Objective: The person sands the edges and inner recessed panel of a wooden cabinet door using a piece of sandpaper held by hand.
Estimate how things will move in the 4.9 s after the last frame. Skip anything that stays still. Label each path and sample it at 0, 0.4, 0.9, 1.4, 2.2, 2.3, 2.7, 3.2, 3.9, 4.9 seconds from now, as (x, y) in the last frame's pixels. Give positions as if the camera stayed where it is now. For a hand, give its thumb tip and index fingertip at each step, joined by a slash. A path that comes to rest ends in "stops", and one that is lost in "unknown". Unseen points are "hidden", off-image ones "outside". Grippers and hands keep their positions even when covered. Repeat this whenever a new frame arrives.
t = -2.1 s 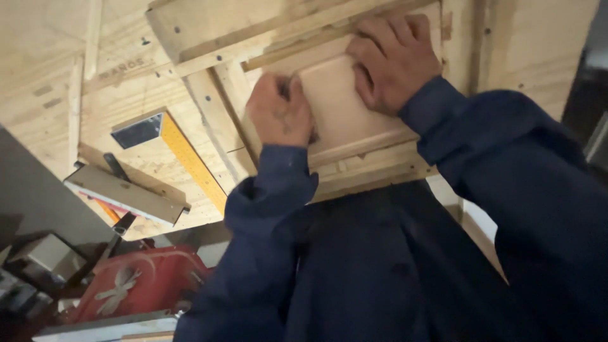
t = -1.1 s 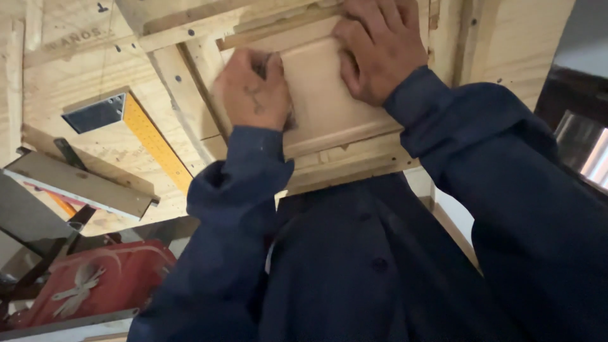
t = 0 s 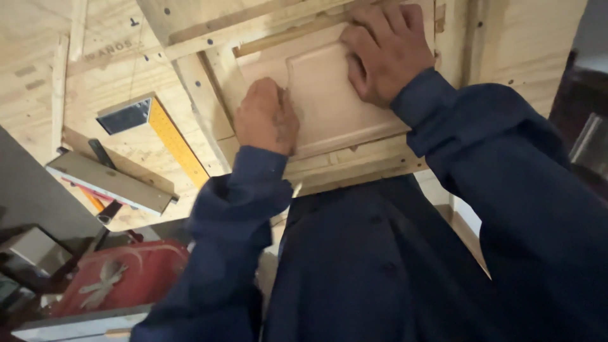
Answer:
folded piece of sandpaper: (284, 96) (285, 96) (286, 95) (292, 125) (301, 168) (312, 186) (320, 198) (276, 133) hidden (286, 127)
left hand: (283, 92)/(275, 104) (288, 66)/(283, 84) (282, 89)/(280, 101) (282, 90)/(275, 102) (302, 167)/(304, 164) (306, 177)/(304, 174) (309, 196)/(300, 193) (291, 160)/(280, 142) (296, 152)/(282, 138) (295, 136)/(286, 121)
right hand: (352, 53)/(348, 38) (353, 55)/(347, 35) (351, 55)/(347, 37) (354, 58)/(348, 40) (357, 55)/(354, 41) (354, 61)/(351, 35) (323, 205)/(319, 182) (276, 132)/(273, 128) (283, 127)/(275, 130) (294, 116)/(283, 124)

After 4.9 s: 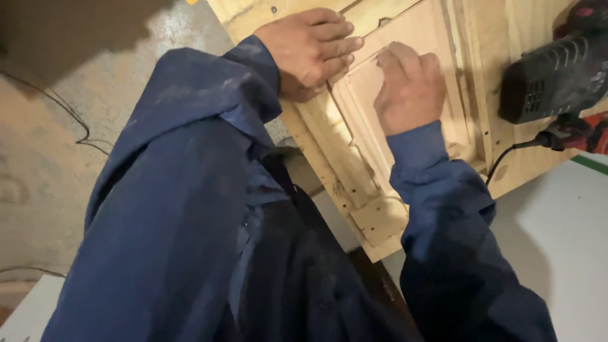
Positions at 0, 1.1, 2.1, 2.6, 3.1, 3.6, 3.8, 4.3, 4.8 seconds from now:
folded piece of sandpaper: (378, 62) hidden hidden hidden hidden hidden (368, 63) (396, 99) (350, 134)
left hand: (334, 75)/(363, 60) (338, 80)/(356, 54) (335, 83)/(360, 53) (341, 77)/(363, 56) (342, 80)/(361, 57) (348, 70)/(357, 55) (346, 71)/(357, 55) (341, 73)/(358, 54) (347, 132)/(345, 119)
right hand: (400, 68)/(381, 58) (395, 71)/(376, 59) (366, 91)/(352, 75) (371, 88)/(362, 79) (400, 63)/(387, 51) (402, 71)/(395, 76) (378, 79)/(364, 67) (387, 107)/(400, 83) (328, 165)/(355, 139)

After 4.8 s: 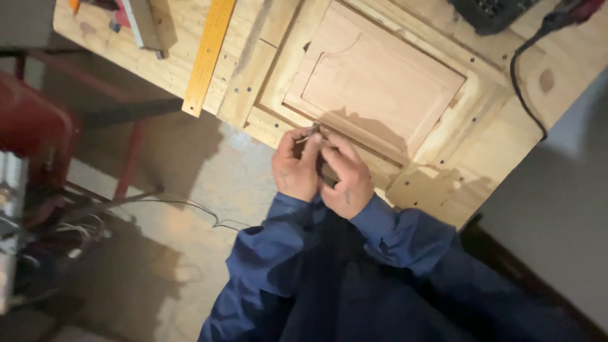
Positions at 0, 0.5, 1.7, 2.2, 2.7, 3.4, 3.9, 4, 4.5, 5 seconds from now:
folded piece of sandpaper: (316, 138) (290, 84) (301, 67) (294, 91) (299, 70) (303, 65) (299, 71) (302, 59) (305, 60) (292, 93)
left hand: (318, 137)/(312, 129) (294, 87)/(289, 88) (301, 68)/(294, 70) (296, 91)/(289, 91) (301, 72)/(296, 71) (304, 69)/(299, 66) (301, 73)/(298, 70) (304, 67)/(299, 65) (306, 64)/(301, 67) (298, 89)/(294, 91)
right hand: (309, 168)/(314, 141) (396, 56)/(404, 36) (395, 55)/(407, 33) (395, 58)/(406, 39) (392, 59)/(405, 39) (391, 59)/(401, 38) (392, 57)/(405, 32) (390, 57)/(402, 37) (384, 61)/(399, 47) (387, 61)/(400, 45)

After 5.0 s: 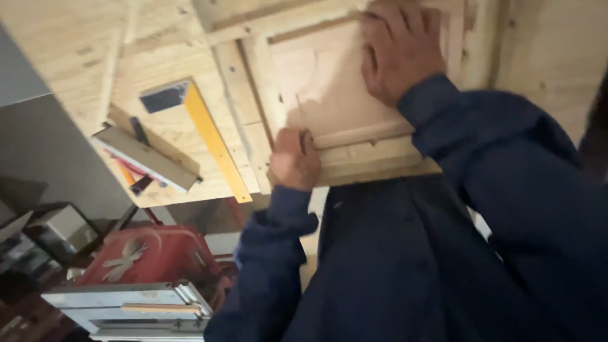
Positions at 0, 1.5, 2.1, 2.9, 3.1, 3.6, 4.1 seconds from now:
folded piece of sandpaper: (304, 141) (303, 117) (307, 138) (342, 162) (360, 203) (417, 187) (464, 185)
left hand: (307, 134)/(305, 136) (304, 116)/(303, 119) (307, 137)/(307, 140) (345, 162)/(343, 163) (357, 200)/(357, 195) (398, 189)/(394, 190) (458, 191)/(447, 188)
right hand: (368, 49)/(369, 24) (368, 53)/(376, 46) (370, 53)/(375, 36) (370, 49)/(372, 30) (369, 43)/(361, 6) (413, 208)/(409, 178) (470, 199)/(448, 166)

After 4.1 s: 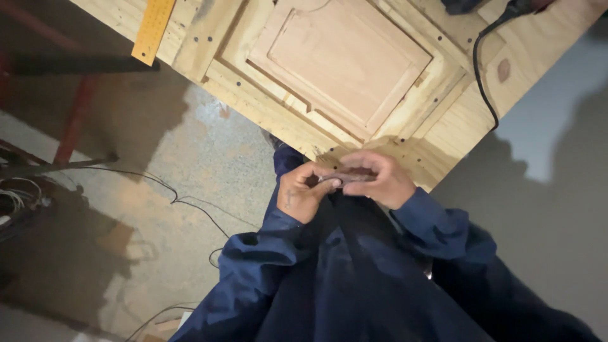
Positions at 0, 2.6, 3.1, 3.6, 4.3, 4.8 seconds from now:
folded piece of sandpaper: (346, 178) (364, 114) (358, 111) (370, 121) (364, 123) (343, 104)
right hand: (343, 190)/(344, 159) (345, 107)/(345, 106) (341, 108)/(340, 94) (353, 107)/(355, 103) (349, 107)/(349, 99) (330, 92)/(327, 84)

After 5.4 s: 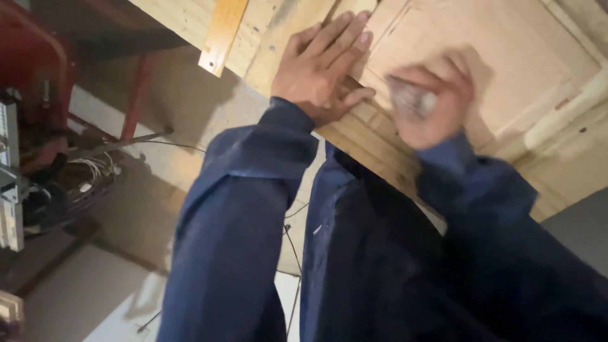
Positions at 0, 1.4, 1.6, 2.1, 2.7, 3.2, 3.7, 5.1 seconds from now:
folded piece of sandpaper: (410, 98) (426, 111) (461, 155) (472, 192) (446, 167) (467, 180) (448, 159) (464, 167)
left hand: (379, 96)/(373, 37) (381, 98)/(375, 38) (383, 98)/(376, 35) (380, 97)/(374, 38) (380, 99)/(371, 40) (381, 98)/(373, 37) (379, 98)/(372, 39) (382, 97)/(367, 54)
right hand: (390, 80)/(387, 78) (417, 104)/(411, 95) (460, 141)/(444, 123) (465, 164)/(467, 154) (442, 139)/(447, 131) (455, 151)/(462, 142) (428, 139)/(438, 135) (449, 142)/(450, 140)

